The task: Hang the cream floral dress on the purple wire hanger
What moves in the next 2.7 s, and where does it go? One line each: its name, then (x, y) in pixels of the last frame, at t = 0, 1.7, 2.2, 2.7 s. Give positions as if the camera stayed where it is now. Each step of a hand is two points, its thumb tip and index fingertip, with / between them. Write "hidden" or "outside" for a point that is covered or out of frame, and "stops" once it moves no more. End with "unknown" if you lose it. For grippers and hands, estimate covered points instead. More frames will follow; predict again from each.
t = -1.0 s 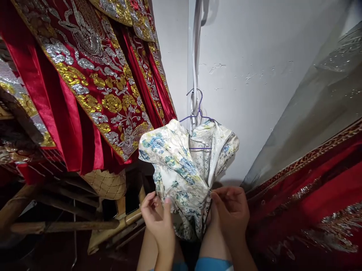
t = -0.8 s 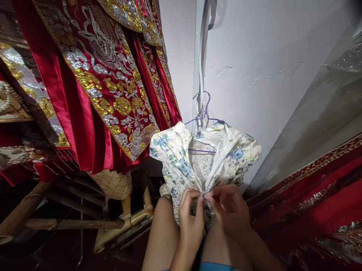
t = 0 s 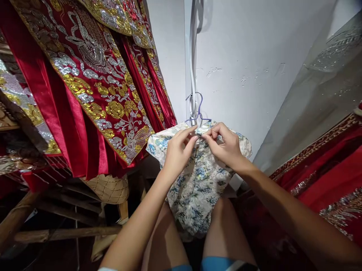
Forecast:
cream floral dress: (197, 175) (212, 207) (217, 188) (205, 198)
left hand: (196, 139)/(199, 133) (216, 180)/(217, 164) (195, 226)/(196, 198) (187, 216)/(182, 211)

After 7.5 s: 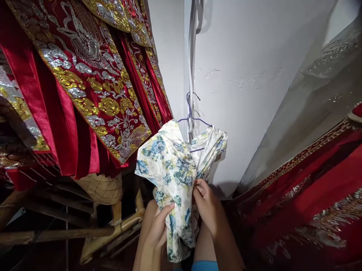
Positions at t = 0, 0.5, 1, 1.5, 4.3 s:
cream floral dress: (178, 179) (182, 182) (193, 169) (189, 170) (198, 229)
left hand: (172, 201)/(170, 190) (171, 202)/(170, 193) (184, 200)/(182, 196) (195, 202)/(193, 212) (189, 195)/(201, 186)
right hand: (192, 184)/(193, 188) (205, 183)/(204, 191) (187, 201)/(187, 209) (191, 154)/(192, 161) (200, 191)/(190, 204)

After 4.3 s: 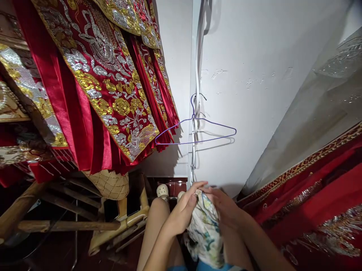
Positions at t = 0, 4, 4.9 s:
cream floral dress: (204, 228) (192, 161) (189, 172)
purple wire hanger: (195, 126) (209, 110) (201, 121)
right hand: (206, 191)/(196, 204) (233, 143)/(237, 132) (203, 190)/(203, 187)

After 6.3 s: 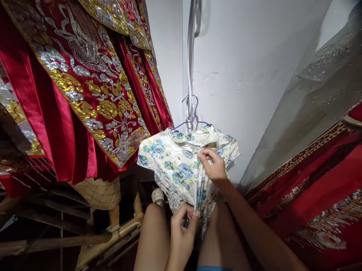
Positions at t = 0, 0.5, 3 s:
cream floral dress: (188, 172) (191, 176) (197, 208)
left hand: (198, 212)/(196, 222) (201, 210)/(199, 217) (180, 217)/(173, 218)
right hand: (200, 156)/(198, 159) (202, 140)/(201, 142) unknown

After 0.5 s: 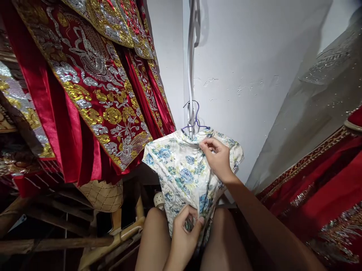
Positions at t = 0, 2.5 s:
cream floral dress: (191, 179) (198, 212)
left hand: (201, 214)/(199, 221) (180, 220)/(173, 222)

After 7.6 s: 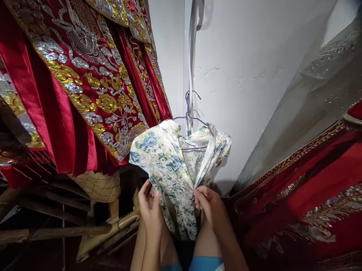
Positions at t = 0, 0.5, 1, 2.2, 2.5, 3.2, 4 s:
cream floral dress: (179, 172) (188, 163) stops
left hand: (158, 190)/(150, 180) (188, 195)/(188, 191) (191, 195)/(193, 197) (191, 195)/(192, 196) (190, 196)/(191, 198) (189, 194)/(189, 198) (197, 195)/(196, 200)
right hand: (194, 190)/(196, 203) (188, 193)/(188, 204) (194, 188)/(196, 202) (194, 179)/(192, 190) (194, 176)/(193, 187) (194, 155)/(191, 164) (201, 123)/(198, 130)

